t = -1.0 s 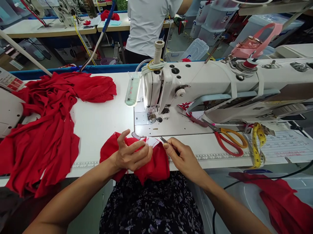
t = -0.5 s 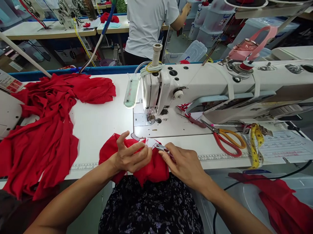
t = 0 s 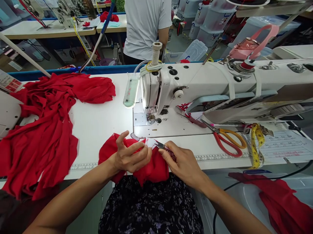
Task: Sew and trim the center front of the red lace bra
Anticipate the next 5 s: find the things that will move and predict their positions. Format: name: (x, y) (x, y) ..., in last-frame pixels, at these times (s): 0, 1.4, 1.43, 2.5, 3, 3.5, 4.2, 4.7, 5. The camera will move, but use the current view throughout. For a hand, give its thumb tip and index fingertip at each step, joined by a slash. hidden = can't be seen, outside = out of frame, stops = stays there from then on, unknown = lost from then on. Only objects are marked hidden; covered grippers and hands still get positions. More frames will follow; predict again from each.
red lace bra: (143, 164) (143, 165) (143, 165) (142, 164) (143, 164) (143, 166) (135, 158) (142, 140) (147, 134)
pink thread snips: (164, 148) (162, 150) (162, 149) (162, 149) (165, 147) (161, 151) (149, 180) (180, 145) (161, 155)
left hand: (146, 147)/(150, 153) (147, 148)/(150, 153) (147, 148)/(150, 153) (146, 147)/(150, 153) (147, 146)/(150, 152) (147, 154)/(151, 158) (148, 140)/(146, 135) (139, 136)/(134, 137) (131, 126)/(130, 121)
right hand: (162, 150)/(166, 154) (161, 151)/(166, 154) (161, 151)/(166, 154) (162, 152)/(167, 155) (163, 149)/(168, 157) (158, 153)/(167, 159) (152, 176)/(152, 174) (179, 139)/(171, 130) (165, 152)/(156, 141)

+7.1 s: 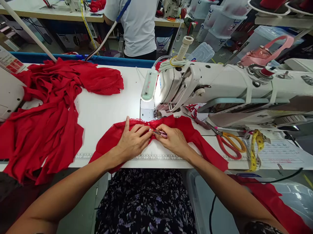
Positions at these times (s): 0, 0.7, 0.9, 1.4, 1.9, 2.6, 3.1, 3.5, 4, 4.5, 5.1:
red lace bra: (153, 127) (154, 128) (153, 128) (153, 128) (156, 132) (152, 133) (150, 135) (156, 136) (155, 137) (147, 142) (148, 153)
pink thread snips: (160, 133) (164, 134) (164, 135) (157, 143) (199, 126) (203, 131) stops
left hand: (150, 139)/(153, 132) (150, 139)/(155, 131) (150, 139)/(154, 131) (150, 138)/(155, 131) (150, 140)/(155, 132) (151, 148)/(158, 138) (154, 156)/(161, 147) (152, 133)/(155, 121) (157, 132)/(154, 136) (151, 131)/(156, 131) (150, 142)/(156, 138)
right hand: (156, 134)/(156, 133) (159, 136)/(158, 133) (159, 135)/(156, 131) (158, 140)/(153, 130) (192, 129)/(195, 120) (162, 134)/(152, 129) (160, 137)/(153, 126) (168, 128)/(165, 120) (174, 128)/(173, 130) (165, 148)/(164, 150) (146, 173)/(146, 172)

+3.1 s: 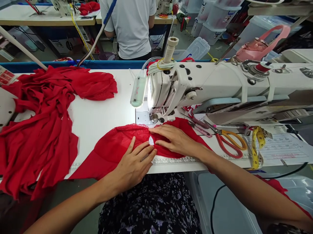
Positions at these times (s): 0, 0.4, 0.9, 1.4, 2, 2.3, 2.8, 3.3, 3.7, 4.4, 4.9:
red lace bra: (146, 140) (152, 140) (151, 142) (141, 149) (142, 162) (142, 175) (147, 172) (148, 163) (146, 162) (146, 164) (145, 165)
left hand: (151, 162)/(158, 152) (148, 137)/(150, 125) (153, 136)/(150, 141) (145, 137)/(150, 136) (144, 148)/(149, 145) (148, 151)/(151, 147) (147, 146)/(150, 140) (155, 138)/(151, 141) (154, 143)/(150, 143) (152, 144)/(151, 144) (151, 144)/(151, 144)
right hand: (156, 141)/(148, 131) (164, 131)/(161, 122) (169, 132)/(169, 133) (159, 155)/(159, 157) (141, 183)/(141, 182) (162, 155)/(159, 151) (160, 145)/(162, 153) (159, 136)/(160, 143) (167, 136)/(162, 136) (157, 139)/(157, 143) (157, 140)/(156, 145)

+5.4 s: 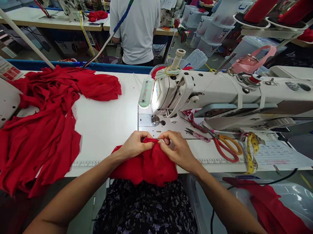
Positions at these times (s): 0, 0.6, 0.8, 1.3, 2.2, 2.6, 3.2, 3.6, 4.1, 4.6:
pink thread snips: (198, 135) (198, 135) (198, 135) (198, 135) (198, 135) (192, 133) (156, 140) (156, 139) (153, 137) (170, 126)
left hand: (154, 145)/(154, 145) (154, 143)/(153, 144) (154, 143)/(155, 143) (154, 142)/(154, 143) (152, 139)/(153, 143) (147, 134)/(148, 137) (146, 133)/(148, 136) (146, 133)/(148, 136) (147, 130)/(149, 132) (141, 126)/(143, 128)
right hand: (161, 140)/(160, 142) (159, 140)/(159, 143) (158, 140)/(157, 141) (157, 140)/(156, 141) (156, 138)/(155, 142) (196, 135)/(194, 132) (156, 144)/(160, 147) (156, 141)/(159, 145) (153, 141)/(157, 143) (168, 131)/(173, 130)

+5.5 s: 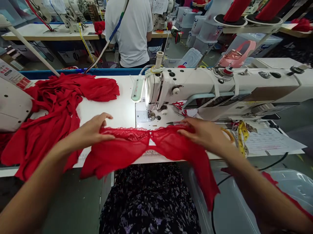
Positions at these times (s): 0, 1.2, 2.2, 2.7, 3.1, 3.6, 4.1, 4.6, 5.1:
red lace bra: (152, 142) (151, 137) (150, 136) (150, 136) (152, 136) (148, 139) (131, 149) stops
left hand: (118, 137)/(115, 126) (151, 144)/(152, 135) (151, 144)/(151, 134) (151, 145)/(152, 134) (152, 145)/(152, 134) (151, 145)/(151, 135) (145, 144)/(147, 135) (144, 143)/(147, 136) (143, 132)/(143, 131)
right hand: (179, 133)/(180, 131) (156, 133)/(155, 135) (156, 132)/(156, 135) (158, 138)/(156, 136) (164, 127)/(163, 124) (167, 137)/(168, 141) (162, 139)/(151, 137) (161, 139)/(151, 133) (158, 143)/(149, 137)

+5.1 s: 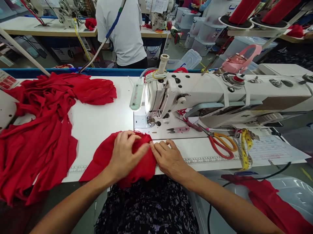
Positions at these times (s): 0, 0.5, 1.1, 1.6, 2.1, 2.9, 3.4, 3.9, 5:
red lace bra: (128, 158) (121, 152) (122, 147) (123, 146) stops
left hand: (142, 141)/(142, 140) (139, 128)/(140, 128) (143, 134)/(148, 131) (144, 132)/(148, 128) (144, 130)/(149, 127) (145, 132)/(148, 130) stops
right hand: (157, 152)/(149, 145) (155, 141)/(147, 140) (155, 139)/(148, 139) (157, 135)/(149, 131) (157, 133)/(149, 128) (157, 133)/(149, 127) (160, 131)/(153, 129) (159, 132)/(151, 129) (193, 124)/(191, 124)

